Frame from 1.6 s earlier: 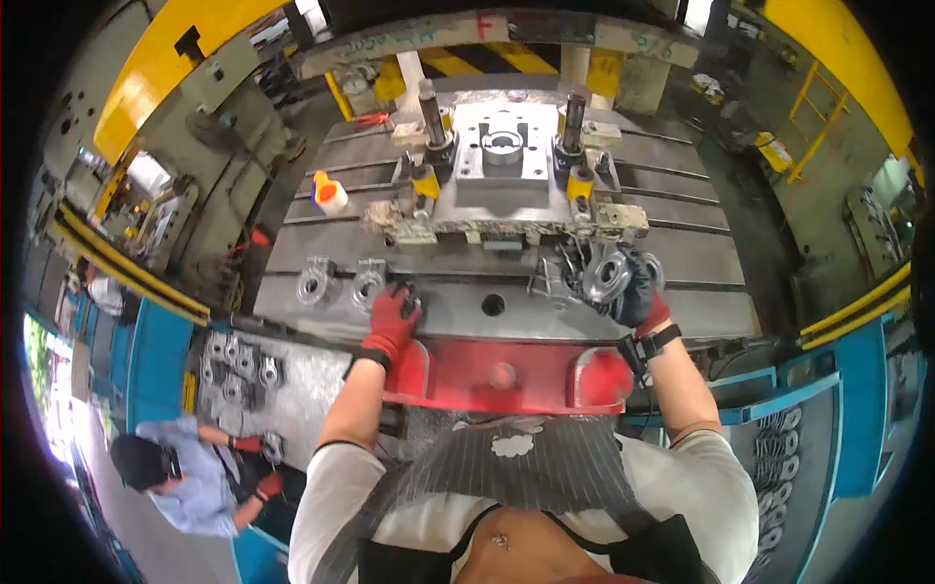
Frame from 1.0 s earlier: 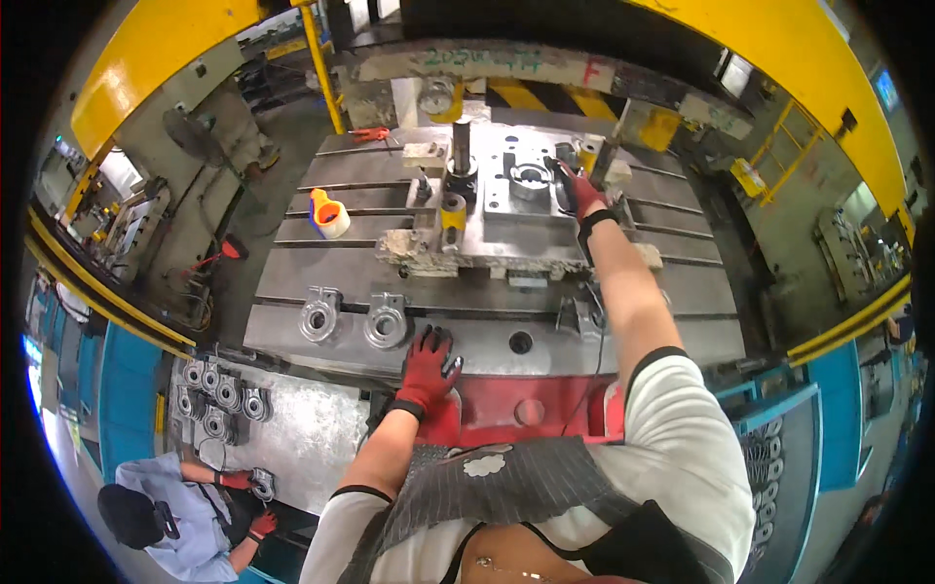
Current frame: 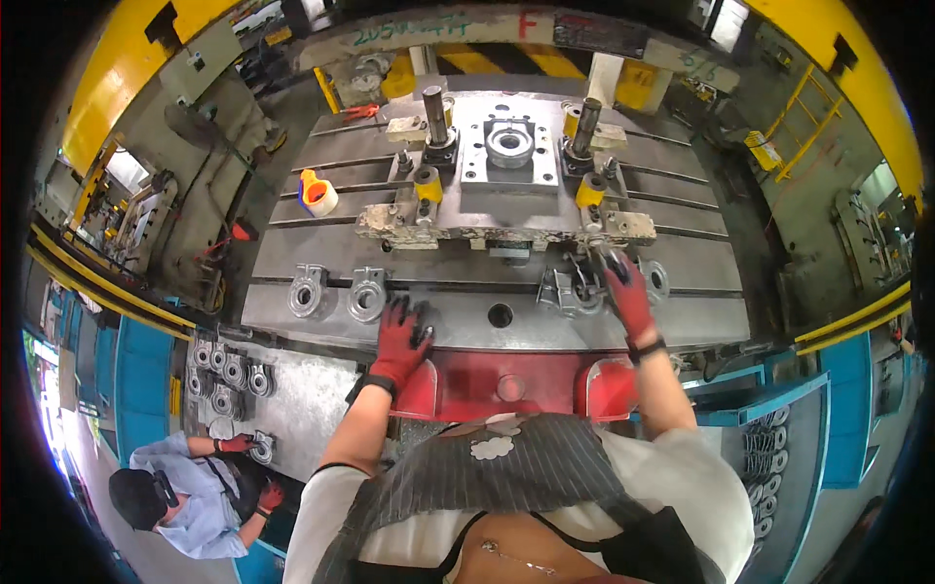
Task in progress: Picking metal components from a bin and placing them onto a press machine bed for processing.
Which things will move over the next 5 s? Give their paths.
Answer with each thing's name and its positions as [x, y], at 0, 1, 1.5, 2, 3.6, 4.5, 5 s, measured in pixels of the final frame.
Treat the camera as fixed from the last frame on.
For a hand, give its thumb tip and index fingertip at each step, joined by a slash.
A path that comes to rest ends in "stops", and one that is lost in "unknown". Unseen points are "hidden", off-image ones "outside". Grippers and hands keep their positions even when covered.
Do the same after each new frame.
metal ring bracket: [510, 142] [510, 142] [510, 142] [510, 142] [373, 281] [349, 288] [349, 288]
metal ring bracket: [653, 279] [653, 279] [653, 279] [653, 279] [653, 279] [652, 279] [606, 213]
left hand: [426, 337]/[413, 311] [388, 383]/[388, 376] [392, 386]/[392, 377] [432, 245]/[427, 225] [381, 302]/[346, 264] [425, 321]/[412, 292] [428, 326]/[420, 301]
right hand: [603, 272]/[614, 254] [617, 385]/[613, 371] [606, 390]/[611, 372] [609, 372]/[630, 344] [609, 368]/[627, 343] [648, 300]/[656, 276] [628, 215]/[617, 197]

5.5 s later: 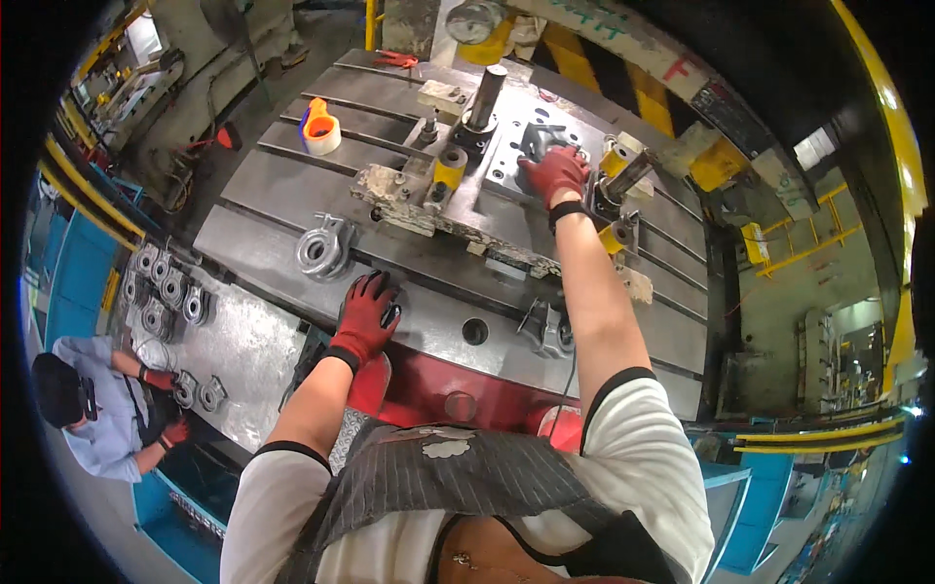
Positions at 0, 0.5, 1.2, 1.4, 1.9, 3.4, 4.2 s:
left hand: [396, 317]/[394, 291] [393, 317]/[388, 291] [394, 315]/[391, 287] [395, 316]/[393, 288] [392, 316]/[390, 289] [340, 376]/[337, 357] [331, 255]/[339, 240]
right hand: [520, 159]/[558, 152] [529, 178]/[545, 152] [527, 175]/[553, 149] [517, 178]/[547, 147] [503, 174]/[528, 141] [554, 441]/[557, 420] [602, 409]/[592, 407]

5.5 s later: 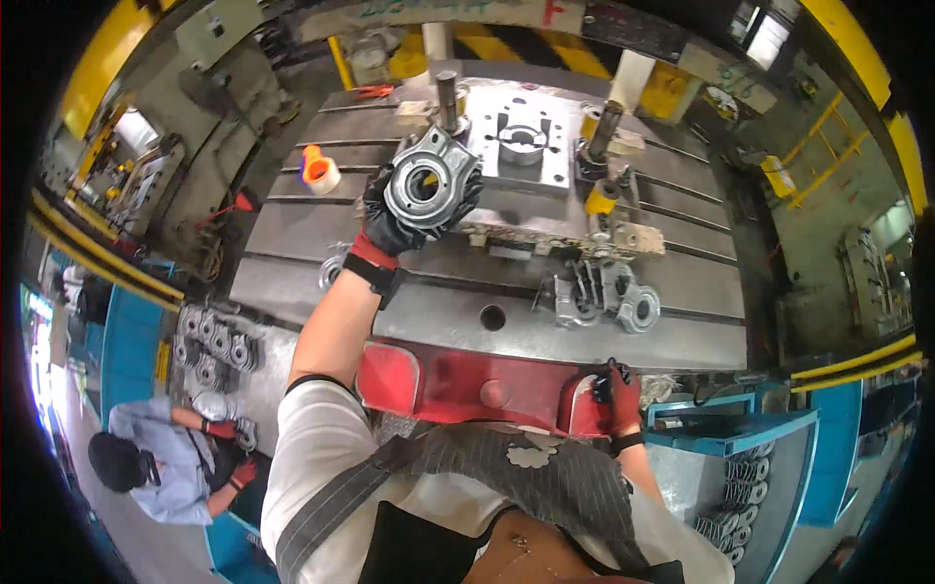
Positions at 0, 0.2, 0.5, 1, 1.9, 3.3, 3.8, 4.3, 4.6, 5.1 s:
metal ring bracket: [428, 182] [339, 218] [305, 268] [306, 272] [296, 277] stops
metal ring bracket: [637, 308] [637, 308] [637, 308] [638, 306] [521, 132] stops
left hand: [392, 167]/[426, 152] [343, 231]/[338, 208] [315, 279]/[288, 255] [336, 272]/[323, 254] [418, 334]/[403, 301] [372, 395]/[369, 373] [375, 386]/[372, 373] [348, 369]/[354, 369] [408, 231]/[410, 213] [544, 163]/[515, 119]
right hand: [611, 364]/[607, 368] [612, 365]/[608, 370] [609, 368]/[608, 368] [627, 336]/[645, 309] [494, 148]/[529, 133] [597, 389]/[592, 380] [597, 399]/[595, 387] [632, 393]/[634, 382] [626, 367]/[613, 364] [623, 366]/[606, 370]

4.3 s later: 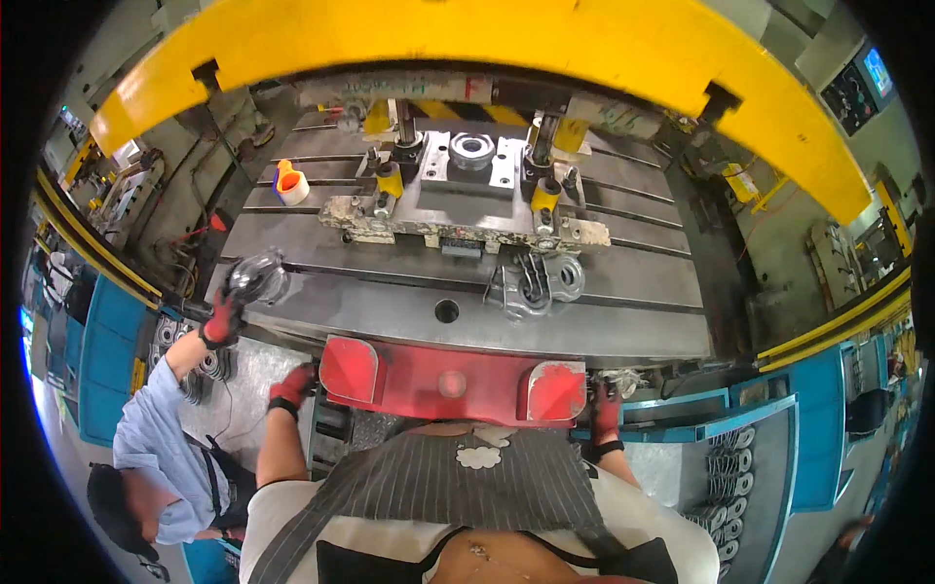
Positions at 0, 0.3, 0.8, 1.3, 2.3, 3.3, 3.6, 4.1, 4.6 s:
metal ring bracket: [470, 147] [470, 147] [479, 146] [423, 143] [299, 280] stops
metal ring bracket: [564, 277] [564, 277] [564, 277] [564, 277] [564, 277] [524, 173] [492, 142] [485, 147] [476, 151]
left hand: [316, 365]/[322, 367] [372, 226]/[375, 211] [500, 169]/[475, 130] [435, 141]/[448, 125] [370, 305]/[359, 273] [380, 315]/[365, 288] [379, 316]/[367, 289] [379, 315]/[366, 288] [337, 307]/[323, 291]
right hand: [595, 388]/[597, 378] [582, 354]/[569, 353] [580, 355]/[563, 359] [578, 352]/[561, 354] [561, 336]/[565, 321] [538, 154]/[526, 159] [475, 132]/[498, 138] [453, 177]/[472, 141] [503, 234]/[511, 206]

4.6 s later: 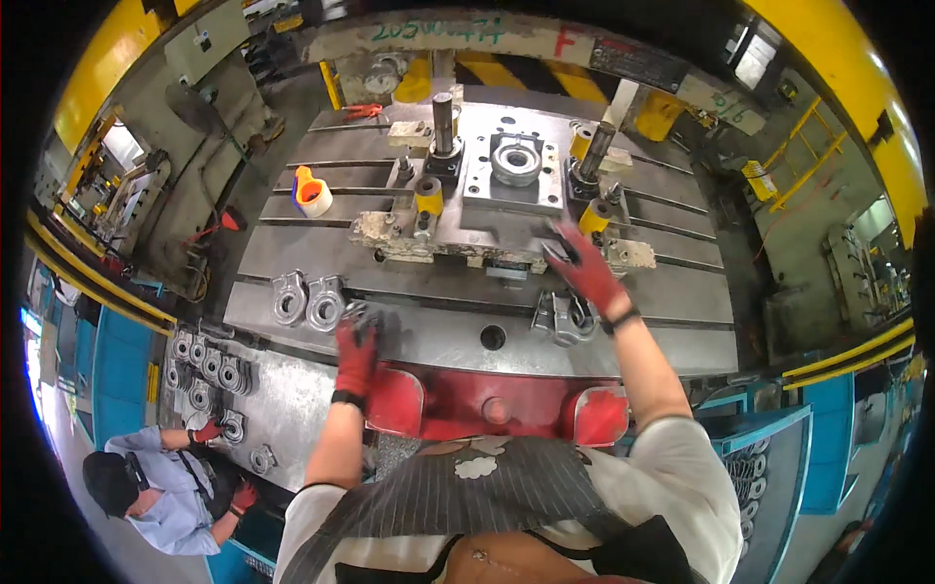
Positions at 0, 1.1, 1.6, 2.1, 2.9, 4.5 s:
metal ring bracket: [514, 159] [514, 159] [514, 159] [514, 159] [518, 143] [320, 300]
left hand: [369, 330]/[354, 313] [376, 407]/[368, 388] [370, 392]/[372, 387] [493, 243]/[483, 209] [542, 179]/[510, 124] [418, 359]/[405, 327]
right hand: [555, 261]/[562, 230] [593, 413]/[592, 398] [607, 420]/[609, 402] [624, 385]/[605, 390] [623, 390]/[610, 393] [627, 312]/[621, 286]

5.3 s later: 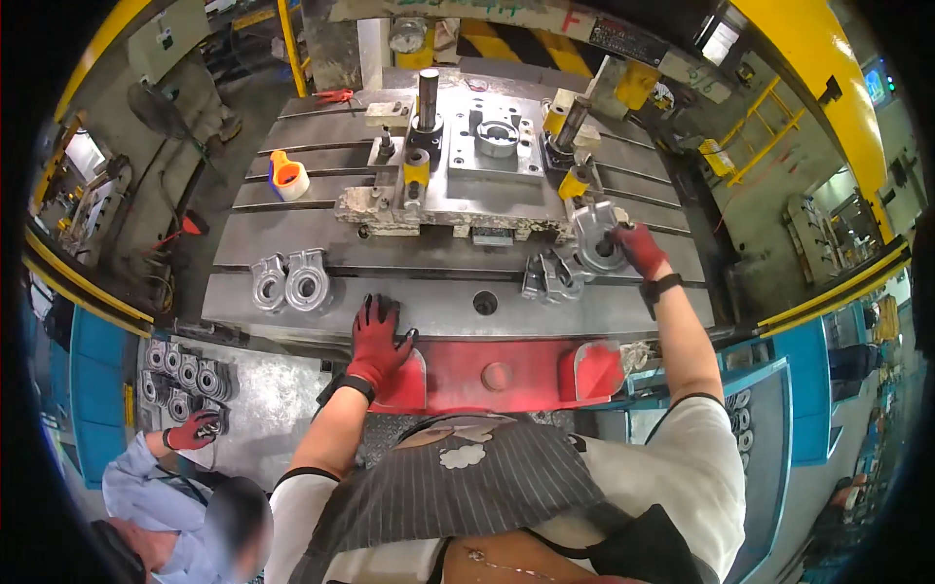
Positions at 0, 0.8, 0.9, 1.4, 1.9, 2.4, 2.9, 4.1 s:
metal ring bracket: [600, 239] [491, 131] [494, 132] [493, 130] [493, 130] [493, 130] [493, 130] hidden
left hand: [410, 337]/[394, 305] [411, 341]/[394, 305] [411, 340]/[395, 305] [366, 332]/[356, 309] [373, 374]/[378, 368] [354, 378]/[355, 366] [357, 372]/[370, 370] [383, 371]/[385, 358]
right hand: [607, 236]/[605, 228] [468, 153]/[485, 123] [470, 161]/[487, 125] [581, 238]/[589, 215] [609, 373]/[600, 364] [635, 346]/[633, 337] [624, 351]/[623, 342] [603, 367]/[599, 360]

